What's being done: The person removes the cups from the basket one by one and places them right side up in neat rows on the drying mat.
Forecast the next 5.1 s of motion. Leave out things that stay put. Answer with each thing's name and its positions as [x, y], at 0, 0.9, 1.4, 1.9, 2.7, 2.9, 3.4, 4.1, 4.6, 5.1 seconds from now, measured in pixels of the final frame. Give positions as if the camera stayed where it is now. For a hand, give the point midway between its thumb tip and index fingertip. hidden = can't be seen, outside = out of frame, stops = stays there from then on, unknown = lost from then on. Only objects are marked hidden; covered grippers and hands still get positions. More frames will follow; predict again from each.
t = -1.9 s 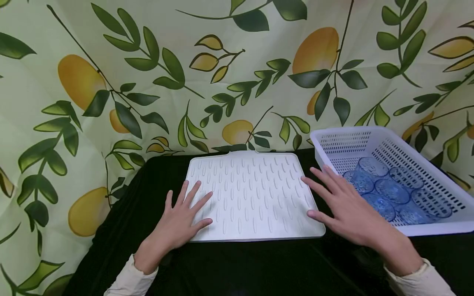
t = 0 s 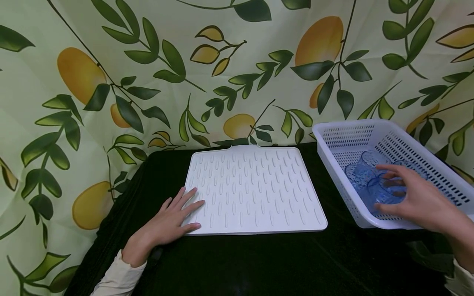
blue glass cup: [384, 192] [390, 189] [378, 185] [373, 185] [320, 175] [308, 179] [278, 176] [256, 173] [245, 169] [233, 166]
right hand: [379, 187] [386, 181] [377, 175] [370, 179] [318, 172] [305, 175] [275, 173] [254, 170] [241, 166] [230, 163]

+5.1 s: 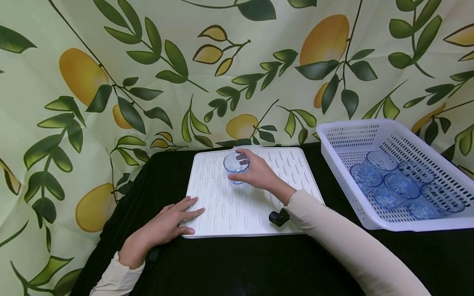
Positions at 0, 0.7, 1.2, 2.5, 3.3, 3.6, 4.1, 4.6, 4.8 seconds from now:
blue glass cup: [236, 167] [231, 164] stops
right hand: [234, 164] [229, 161] [226, 158] [256, 160] [299, 171] [315, 170] [365, 170] [403, 177] [404, 185]

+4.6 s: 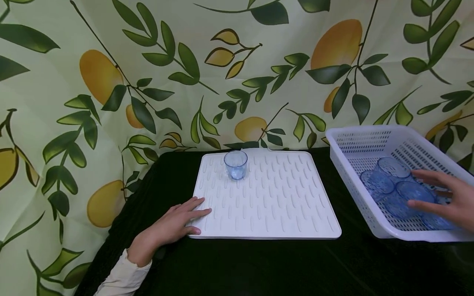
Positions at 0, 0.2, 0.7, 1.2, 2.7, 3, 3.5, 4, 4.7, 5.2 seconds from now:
blue glass cup: [409, 198] [409, 198] [409, 198] [409, 202] [419, 195] [419, 195] [417, 196] [419, 193] [412, 190] [400, 181]
right hand: [416, 184] [417, 193] [418, 196] [416, 200] [418, 190] [419, 189] [414, 189] [416, 185] [408, 182] [395, 174]

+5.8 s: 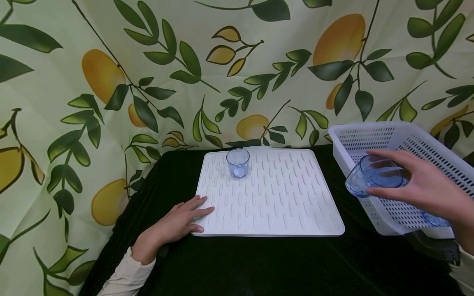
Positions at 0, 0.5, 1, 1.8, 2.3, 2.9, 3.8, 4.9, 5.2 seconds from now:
blue glass cup: [376, 175] [345, 186] [324, 188] [306, 185] [295, 180] [285, 175] [273, 166] [265, 163] [265, 163]
right hand: [371, 173] [342, 184] [319, 187] [302, 184] [292, 179] [282, 173] [271, 162] [264, 159] [264, 159]

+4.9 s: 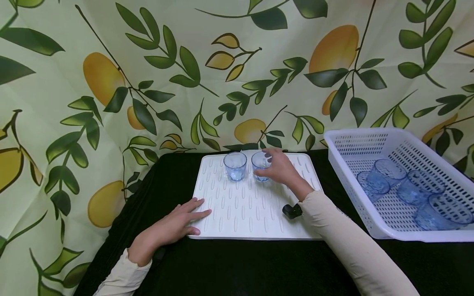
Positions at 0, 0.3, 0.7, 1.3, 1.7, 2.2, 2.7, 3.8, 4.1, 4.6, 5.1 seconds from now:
blue glass cup: [373, 184] [373, 184] [373, 184] [373, 184] [373, 184] [373, 184] [373, 184] [379, 193] [381, 190] [384, 188] [385, 185]
right hand: [261, 162] [261, 162] [272, 158] [304, 164] [338, 174] [373, 177] [377, 182] [383, 195] [381, 190] [381, 187] [384, 179]

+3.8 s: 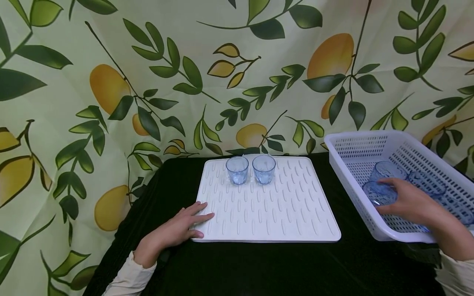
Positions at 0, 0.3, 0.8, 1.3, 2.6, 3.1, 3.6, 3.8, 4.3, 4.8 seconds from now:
blue glass cup: [378, 194] [380, 191] [383, 189] [384, 186] [365, 188] [352, 195] [344, 198] [339, 199] [323, 198] [314, 190]
right hand: [383, 197] [381, 192] [380, 188] [383, 180] [363, 181] [348, 190] [339, 194] [333, 196] [318, 194] [312, 184]

